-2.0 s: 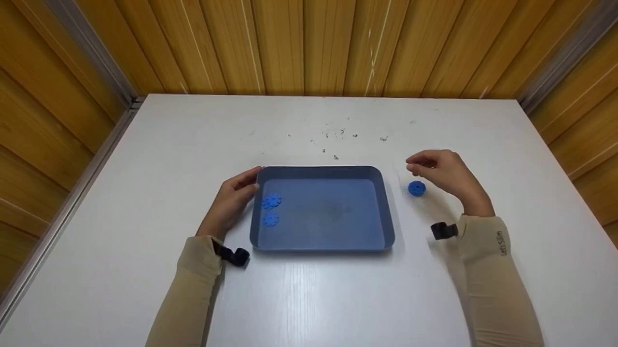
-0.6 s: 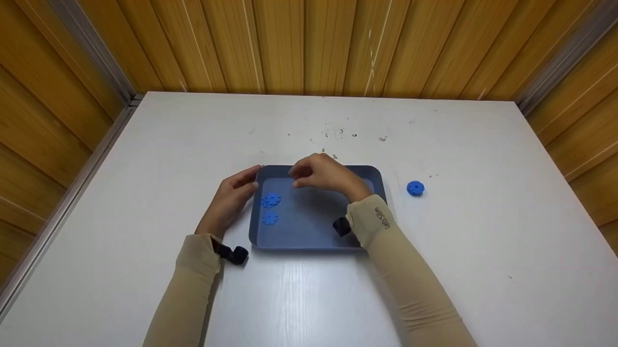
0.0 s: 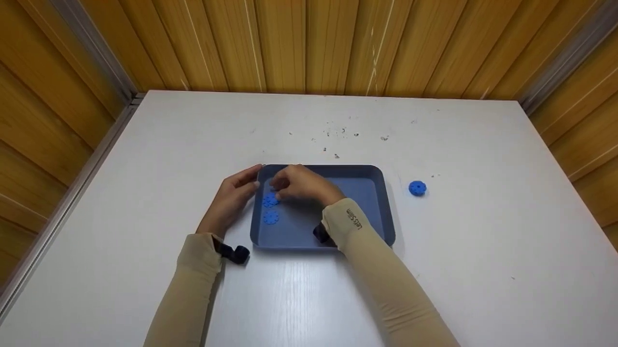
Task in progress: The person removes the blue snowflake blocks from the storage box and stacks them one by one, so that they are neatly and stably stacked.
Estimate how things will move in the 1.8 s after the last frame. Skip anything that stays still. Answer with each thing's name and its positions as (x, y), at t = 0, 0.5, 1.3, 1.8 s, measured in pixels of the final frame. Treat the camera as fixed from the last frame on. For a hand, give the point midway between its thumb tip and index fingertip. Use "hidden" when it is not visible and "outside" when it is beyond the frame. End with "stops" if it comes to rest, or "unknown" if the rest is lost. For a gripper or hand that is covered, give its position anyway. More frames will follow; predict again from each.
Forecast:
blue snowflake block: (273, 198) (274, 198) (288, 198) (305, 194)
right hand: (278, 195) (277, 200) (293, 197) (309, 191)

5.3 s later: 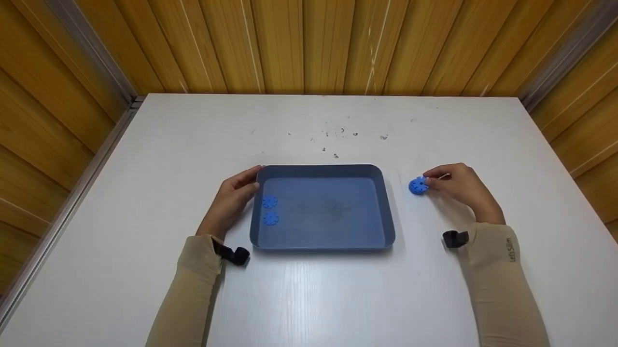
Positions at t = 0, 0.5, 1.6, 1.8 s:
right hand: (430, 182) (429, 182) (398, 167) (383, 166)

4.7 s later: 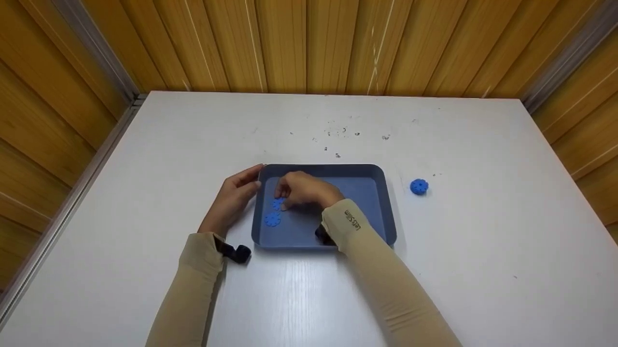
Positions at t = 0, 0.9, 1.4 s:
blue snowflake block: (279, 204) (290, 204) (307, 199)
right hand: (285, 207) (297, 206) (313, 197)

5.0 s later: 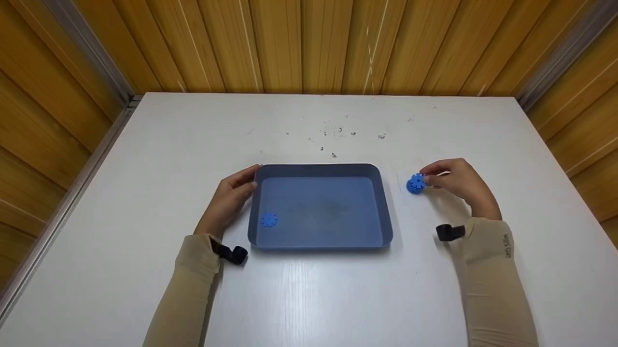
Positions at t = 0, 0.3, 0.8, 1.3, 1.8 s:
right hand: (429, 180) (429, 181) (429, 182) (430, 182) (420, 171)

